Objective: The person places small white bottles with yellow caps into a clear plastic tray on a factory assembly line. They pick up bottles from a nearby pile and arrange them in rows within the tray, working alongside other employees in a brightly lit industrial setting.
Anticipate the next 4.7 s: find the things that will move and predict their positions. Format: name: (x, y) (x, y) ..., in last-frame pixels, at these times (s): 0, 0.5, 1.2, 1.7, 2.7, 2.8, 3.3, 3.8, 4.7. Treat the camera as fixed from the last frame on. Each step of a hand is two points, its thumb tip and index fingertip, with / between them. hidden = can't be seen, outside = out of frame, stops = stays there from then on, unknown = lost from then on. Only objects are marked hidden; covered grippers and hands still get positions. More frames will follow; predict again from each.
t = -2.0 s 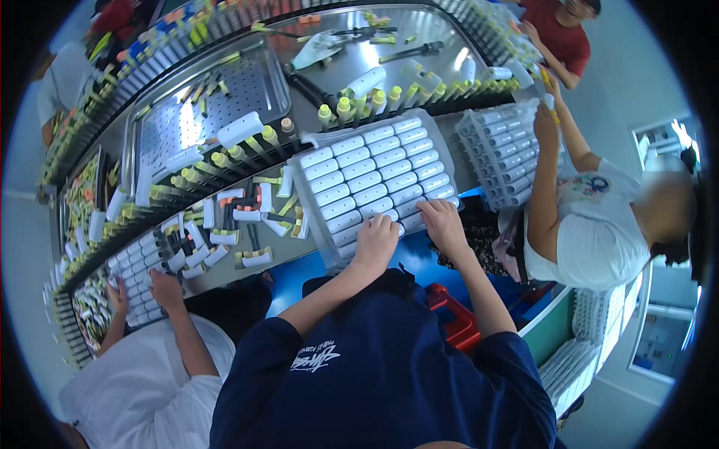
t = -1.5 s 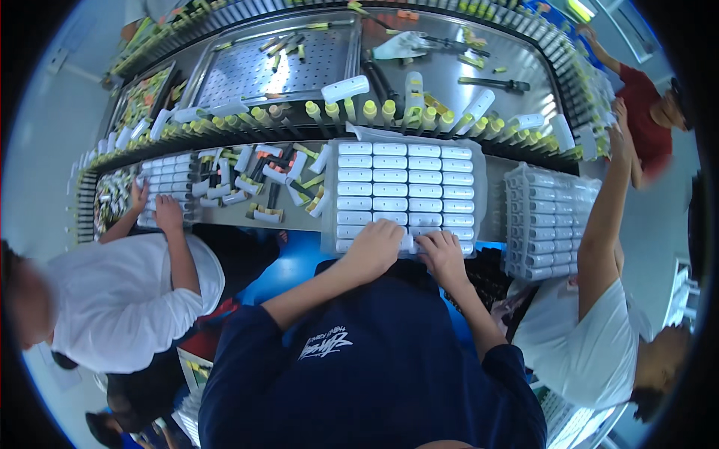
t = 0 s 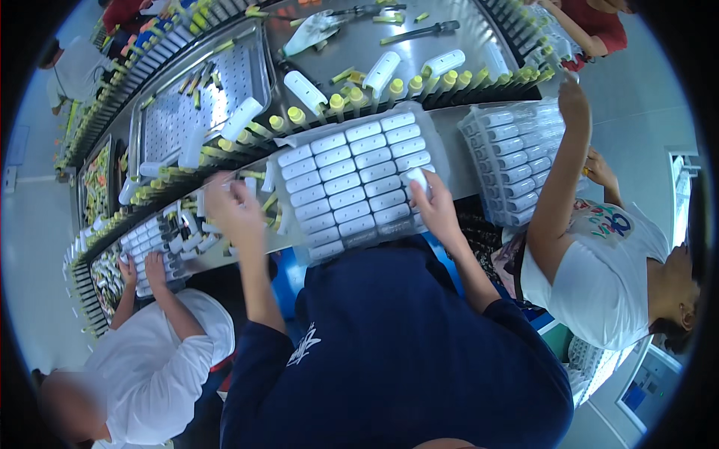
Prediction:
white plastic shell: (417, 182) (507, 101) (399, 60) (322, 86) hidden hidden hidden hidden hidden
white plastic shell: (326, 251) (328, 243) (319, 222) (324, 213) (385, 68) (371, 77) (295, 84) (229, 132) hidden
white plastic shell: hidden (428, 215) (428, 215) (421, 202) (417, 202) (416, 201) (431, 171) (432, 210) (420, 196)
left hand: (239, 184)/(227, 174) (333, 236)/(329, 222) (322, 227)/(320, 213) (326, 211)/(325, 199) (383, 80)/(395, 60) (379, 93)/(388, 74) (306, 102)/(291, 87) (320, 249)/(316, 239) (321, 242)/(319, 227)
right hand: (411, 184)/(414, 173) (498, 91)/(500, 90) (387, 75)/(408, 41) (413, 217)/(411, 204) (413, 214)/(411, 200) (411, 213)/(409, 199) (441, 158)/(427, 157) (424, 213)/(434, 197) (415, 201)/(421, 200)

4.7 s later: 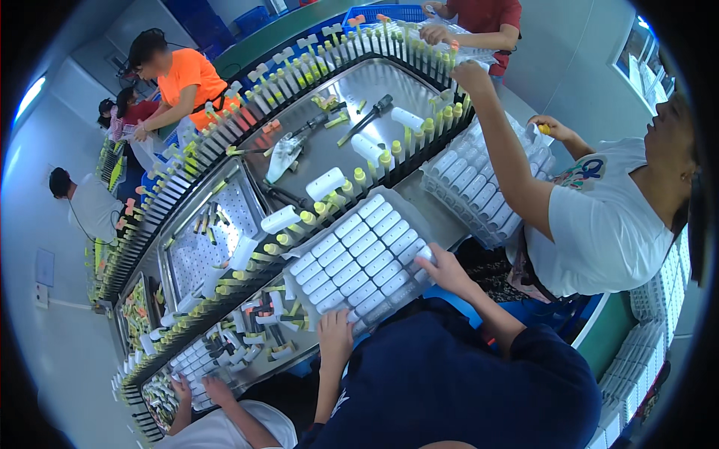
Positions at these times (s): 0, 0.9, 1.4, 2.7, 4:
white plastic shell: (424, 255) (370, 138) (323, 187) hidden hidden
white plastic shell: (346, 318) (327, 328) (324, 323) (361, 268) (358, 269)
left hand: (352, 324)/(347, 311) (333, 325)/(322, 316) (335, 320)/(318, 311) (369, 265)/(357, 260) (364, 264)/(360, 266)
right hand: (417, 261)/(424, 258) (362, 155)/(368, 142) (417, 276)/(413, 267) (420, 286)/(415, 274) (426, 285)/(420, 273)

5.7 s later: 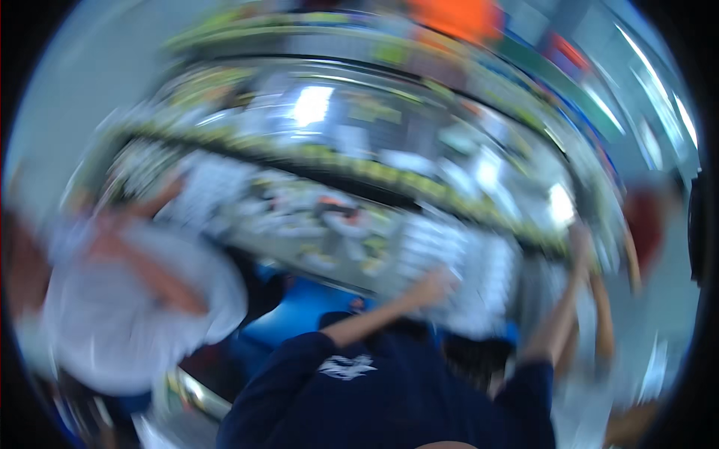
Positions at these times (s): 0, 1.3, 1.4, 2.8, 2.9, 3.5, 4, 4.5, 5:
white plastic shell: (449, 276) (450, 258) (454, 263) (569, 207) (575, 206) (542, 183) (506, 184) (460, 162) (405, 151)
white plastic shell: hidden hidden hidden (495, 296) (498, 308) (493, 329) (487, 305) (538, 263) (600, 245)
left hand: (450, 291)/(455, 281) (464, 276)/(452, 261) (469, 282)/(457, 266) (586, 230)/(591, 217) (582, 221)/(593, 216) (558, 209)/(556, 191) (520, 199)/(518, 183) (486, 206)/(493, 184) (419, 270)/(421, 261)
right hand: (564, 224)/(571, 225) (455, 280)/(452, 268) (454, 280)/(451, 268) (510, 302)/(504, 301) (513, 313)/(507, 312) (500, 330)/(498, 331) (492, 304)/(489, 303) (542, 257)/(538, 256) (599, 235)/(595, 243)

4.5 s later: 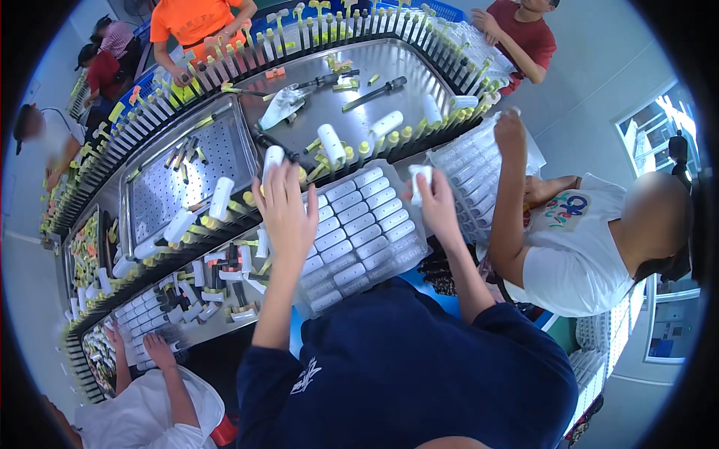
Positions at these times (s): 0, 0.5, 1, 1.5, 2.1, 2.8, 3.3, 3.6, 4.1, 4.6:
white plastic shell: (273, 162) (220, 198) (220, 198) hidden hidden hidden hidden hidden hidden hidden
white plastic shell: (420, 182) (480, 107) (417, 108) (361, 127) (300, 157) hidden hidden hidden hidden hidden
white plastic shell: (349, 274) (349, 274) (349, 274) (349, 267) (357, 269) (335, 135) (286, 172) (302, 190) (302, 190) hidden
white plastic shell: hidden hidden hidden hidden (376, 262) (373, 262) (378, 248) (409, 206) (409, 209) (450, 120)
white plastic shell: hidden hidden hidden hidden hidden hidden hidden (359, 252) (359, 252) (315, 263)
left hand: (311, 187)/(295, 166) (314, 281)/(309, 272) (315, 268)/(308, 258) (355, 280)/(351, 274) (360, 268)/(355, 259) (336, 135)/(322, 135) (297, 179)/(276, 161) (354, 419)/(352, 406) outside (322, 267)/(321, 253)
right hand: (418, 175)/(416, 176) (473, 100)/(477, 108) (406, 108)/(423, 97) (359, 139)/(362, 114) (389, 259)/(379, 249) (374, 268)/(364, 257) (383, 252)/(380, 238) (407, 200)/(404, 188) (404, 199)/(399, 190) (439, 109)/(437, 115)

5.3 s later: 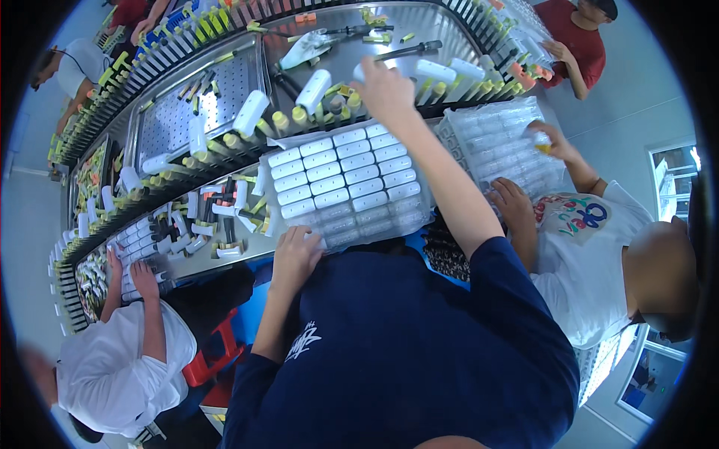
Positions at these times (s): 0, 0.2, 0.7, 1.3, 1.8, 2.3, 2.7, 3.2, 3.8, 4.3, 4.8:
white plastic shell: (363, 72) (336, 80) (281, 95) (281, 95) hidden hidden hidden hidden hidden hidden hidden
white plastic shell: (313, 239) (313, 236) (348, 144) (350, 82) (275, 89) (215, 113) (169, 144) hidden hidden hidden hidden
white plastic shell: (403, 192) (403, 192) (400, 183) (394, 174) (369, 92) (261, 106) (220, 130) (220, 130) hidden hidden hidden
white plastic shell: hidden hidden hidden hidden hidden hidden hidden (314, 202) (278, 97) (259, 105) (197, 139)
white plastic shell: hidden hidden hidden hidden hidden hidden hidden (364, 192) (359, 190) (356, 180) (378, 119)
left hand: (319, 253)/(319, 238) (322, 253)/(321, 238) (347, 156)/(356, 123) (347, 90)/(355, 72) (276, 91)/(265, 82) (220, 111)/(207, 113) (188, 144)/(168, 138) (319, 211)/(317, 198) (292, 100)/(289, 82) (269, 112)/(251, 103) (300, 214)/(293, 201)
right hand: (352, 87)/(367, 65) (326, 97)/(329, 63) (401, 192)/(397, 177) (394, 183)/(394, 167) (360, 77)/(364, 85) (261, 116)/(264, 96) (299, 199)/(292, 176) (361, 199)/(355, 186) (358, 195)/(355, 183) (353, 196)/(349, 188) (383, 114)/(391, 106)

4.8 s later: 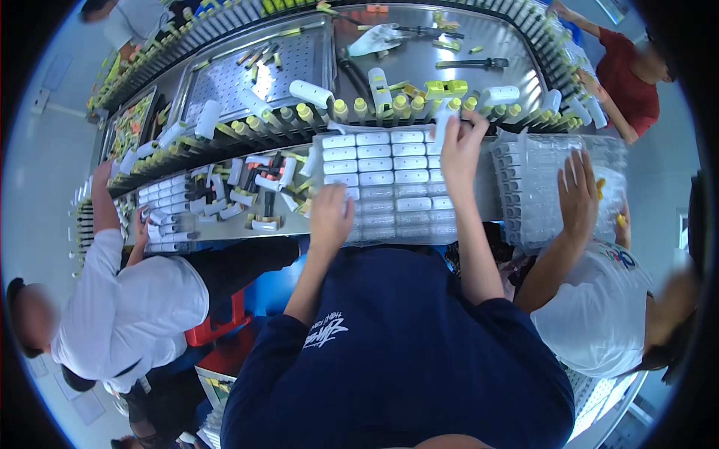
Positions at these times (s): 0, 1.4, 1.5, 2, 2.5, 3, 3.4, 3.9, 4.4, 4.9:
white plastic shell: (343, 194) (442, 142) (474, 115) (468, 62) (435, 82) (360, 83) hidden hidden hidden hidden
white plastic shell: (412, 204) (418, 198) (417, 195) (486, 163) (494, 96) (427, 87) hidden hidden hidden hidden
red plastic stool: hidden hidden hidden hidden hidden hidden (465, 344) (436, 340) (423, 350) (421, 332)
left hand: (348, 199)/(343, 185) (449, 149)/(444, 134) (487, 122)/(477, 111) (492, 81)/(480, 73) (446, 92)/(429, 82) (382, 102)/(361, 78) (425, 244)/(433, 240) (397, 228)/(419, 221) (405, 248)/(413, 239) (370, 279)/(377, 272)
right hand: (451, 117)/(459, 111) (400, 208)/(399, 199) (399, 206)/(399, 196) (492, 152)/(489, 149) (493, 82)/(497, 90) (398, 121)/(402, 107) (441, 282)/(441, 281) (420, 329)/(425, 330) (409, 348)/(414, 345) (381, 301)/(386, 294)

